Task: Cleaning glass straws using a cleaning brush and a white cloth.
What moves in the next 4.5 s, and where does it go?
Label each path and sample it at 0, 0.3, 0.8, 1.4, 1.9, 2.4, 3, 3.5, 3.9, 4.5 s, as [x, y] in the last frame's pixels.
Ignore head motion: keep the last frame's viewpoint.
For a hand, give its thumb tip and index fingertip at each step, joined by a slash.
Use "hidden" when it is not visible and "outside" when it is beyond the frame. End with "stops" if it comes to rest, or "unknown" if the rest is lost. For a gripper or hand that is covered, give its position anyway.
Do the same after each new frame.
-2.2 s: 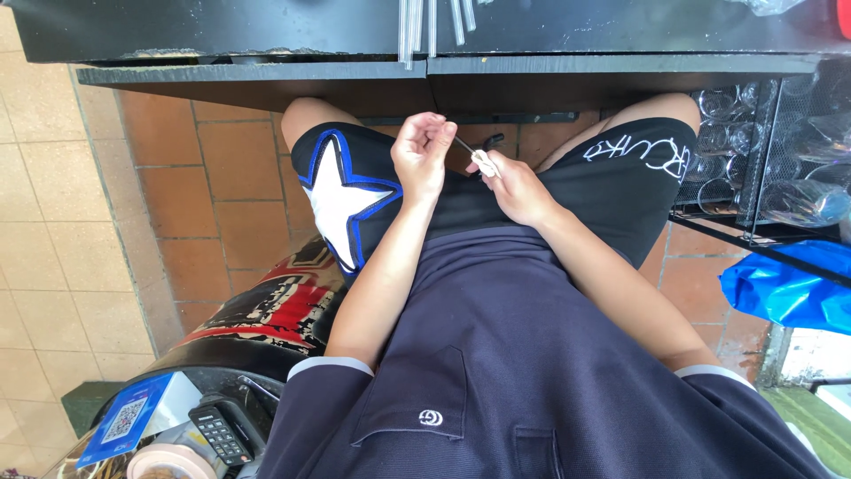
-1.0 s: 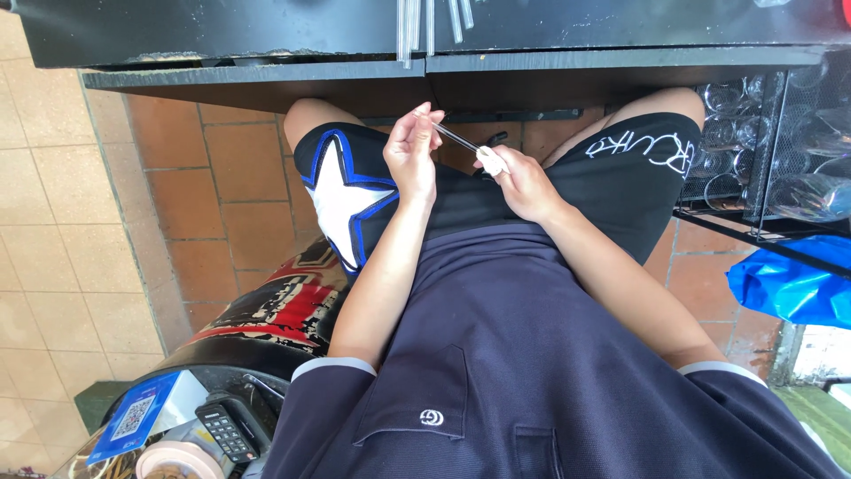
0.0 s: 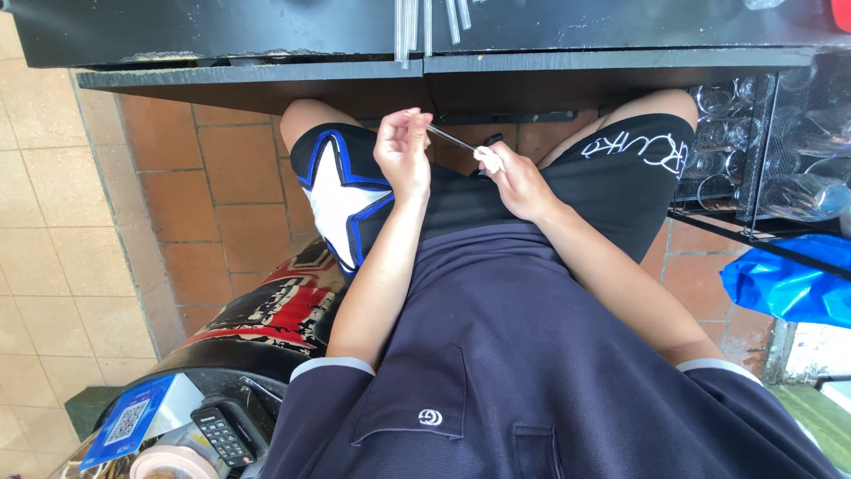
clear glass straw: [453, 138] [474, 144] [468, 139] [466, 143] [464, 140] [477, 146] [461, 138] [472, 140] [484, 141] [456, 135]
left hand: [425, 120]/[422, 114] [457, 125]/[461, 117] [456, 126]/[457, 117] [444, 121]/[447, 113] [449, 125]/[450, 115] [460, 126]/[462, 118] [450, 124]/[451, 114] [455, 122]/[448, 102] [475, 134]/[473, 116] [442, 124]/[441, 115]

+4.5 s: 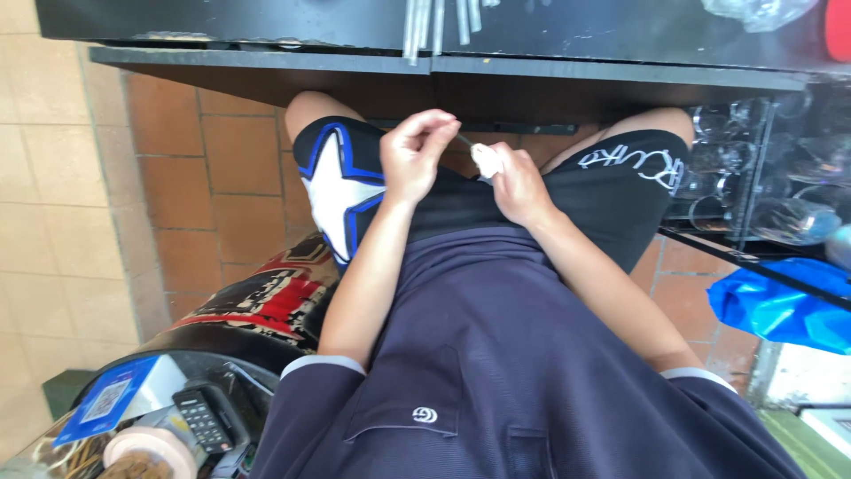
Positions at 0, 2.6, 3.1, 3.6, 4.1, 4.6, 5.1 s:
white cloth: [487, 160] [499, 158] [510, 156] [506, 169] [520, 149] [521, 147] [490, 164]
clear glass straw: hidden hidden [433, 163] [470, 208] [461, 203] [456, 202] [461, 188]
left hand: [453, 128]/[452, 119] outside [406, 103]/[405, 98] [498, 148]/[511, 145] [495, 141]/[501, 129] [492, 141]/[497, 137] [462, 123]/[474, 105]
right hand: [493, 167]/[482, 154] [505, 153]/[482, 162] [508, 148]/[515, 141] [515, 154]/[504, 154] [520, 148]/[532, 159] [547, 137]/[547, 132] [492, 163]/[493, 160]

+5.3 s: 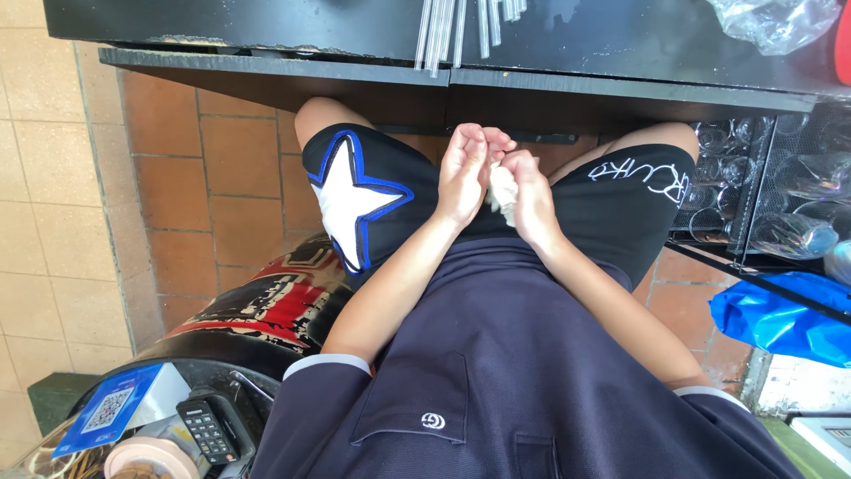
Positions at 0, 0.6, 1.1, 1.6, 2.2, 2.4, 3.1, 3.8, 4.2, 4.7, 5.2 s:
white cloth: [503, 189] [484, 196] [488, 202] [488, 195] [501, 184] [504, 190] [498, 187] [503, 161] [503, 161] [508, 169] [500, 176]
clear glass straw: [470, 191] [479, 172] [476, 168] [468, 164] [470, 161] [471, 160] [473, 156] [486, 154] [482, 153] stops
left hand: [479, 139]/[486, 135] [481, 142]/[473, 161] [462, 128]/[462, 153] [451, 123]/[453, 149] [501, 151]/[495, 171] [504, 156]/[494, 177] [457, 118]/[458, 140] [471, 125]/[468, 147] [471, 126]/[465, 148] [468, 125]/[462, 148] [492, 145]/[489, 161]
right hand: [514, 165]/[497, 177] [472, 199]/[484, 193] [489, 185]/[491, 196] [473, 207]/[486, 171] [494, 180]/[493, 183] [499, 176]/[494, 185] [496, 218]/[497, 148] [506, 175]/[501, 156] [509, 170]/[505, 157] [515, 163]/[514, 176] [494, 153]/[496, 163]

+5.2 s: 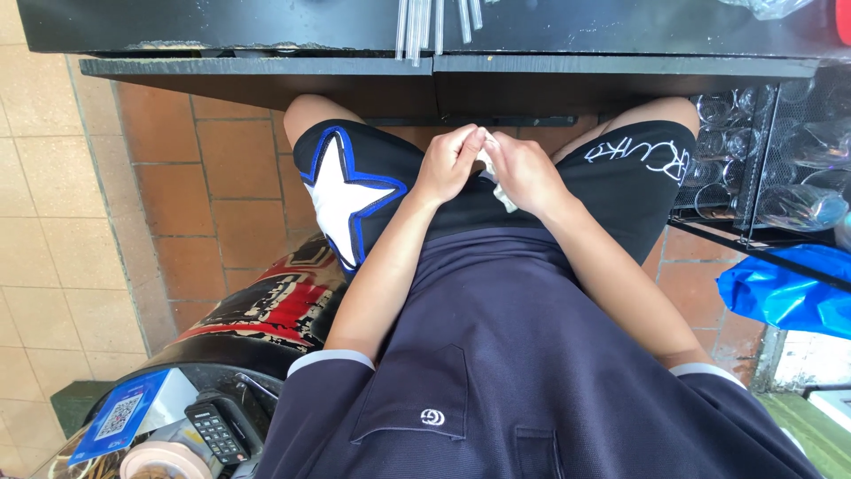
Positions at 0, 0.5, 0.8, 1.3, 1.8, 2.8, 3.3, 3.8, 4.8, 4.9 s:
white cloth: [493, 165] [490, 152] [490, 160] [486, 157] [491, 166] [490, 162] [492, 152] [495, 156] [500, 144] [516, 144]
clear glass straw: [468, 141] [464, 138] [461, 137] [455, 137] [461, 140] [472, 145] [470, 143] [467, 140] [456, 130] [459, 116]
left hand: [483, 134]/[482, 150] [451, 112]/[454, 131] [478, 126]/[474, 147] [438, 107]/[443, 128] [479, 126]/[472, 148] [469, 118]/[461, 140] [487, 131]/[477, 149] [446, 108]/[447, 129] [424, 102]/[434, 118] [406, 99]/[421, 119]
right hand: [486, 142]/[489, 152] [496, 146]/[490, 159] [490, 146]/[489, 160] [489, 152]/[480, 163] [490, 150]/[487, 163] [493, 152]/[485, 163] [496, 144]/[486, 149] [499, 146]/[489, 151] [510, 139]/[507, 148] [520, 137]/[510, 143]

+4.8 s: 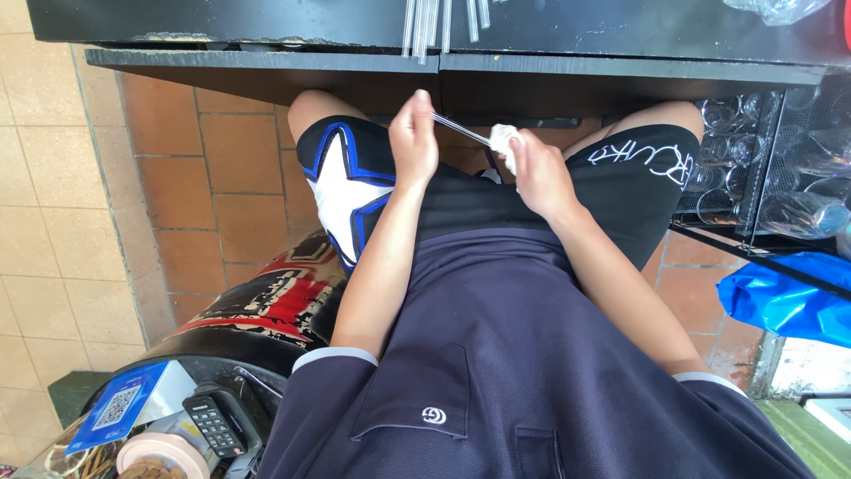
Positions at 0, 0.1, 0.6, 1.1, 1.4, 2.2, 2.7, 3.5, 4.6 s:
white cloth: [504, 144] [520, 143] [537, 127] [517, 152] [547, 151] [604, 126] [561, 140] [621, 125] [534, 157]
clear glass straw: [460, 129] [463, 115] [547, 102] [558, 136] [576, 136] [561, 136] [567, 115] [431, 104] hidden
left hand: [428, 101]/[438, 117] [410, 98]/[425, 118] [506, 146]/[520, 149] [515, 167]/[522, 171] [525, 167]/[530, 177] [524, 162]/[534, 163] [512, 152]/[519, 150] [388, 132]/[394, 130] [483, 277]/[492, 162]
right hand: [514, 139]/[511, 147] [524, 136]/[514, 142] [541, 135]/[550, 125] [533, 146]/[524, 137] [552, 147]/[538, 148] [598, 105]/[566, 96] [540, 129]/[509, 129] [615, 112]/[579, 96] [520, 152]/[499, 144]

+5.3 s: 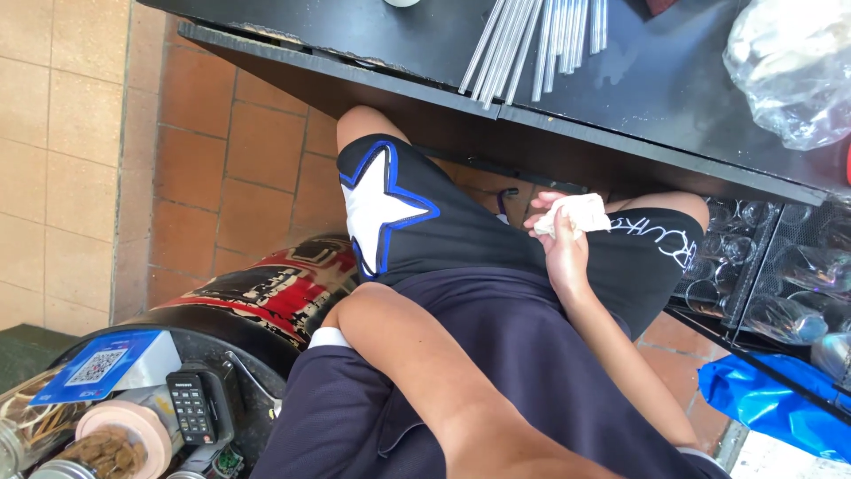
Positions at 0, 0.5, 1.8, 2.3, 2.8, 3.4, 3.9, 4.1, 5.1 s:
white cloth: [574, 216] [566, 219] [597, 197] [603, 177] [584, 186] [639, 190] [612, 189] [616, 183] [597, 199]
clear glass straw: hidden hidden [590, 163] [555, 169] [576, 181] [606, 212] [586, 204] [584, 202] [599, 193]
left hand: [638, 291]/[673, 256] [632, 126]/[637, 111] [529, 186]/[527, 189] [554, 229]/[569, 230] [549, 222]/[560, 228] [561, 231]/[579, 235] [560, 221]/[576, 228] [560, 220]/[575, 228] [554, 218]/[565, 226]
right hand: [564, 207]/[545, 197] [551, 216]/[549, 200] [602, 194]/[604, 194] [609, 184]/[611, 184] [549, 223]/[557, 216] [647, 184]/[666, 170] [611, 190]/[615, 170] [615, 183]/[612, 161] [585, 198]/[575, 191]

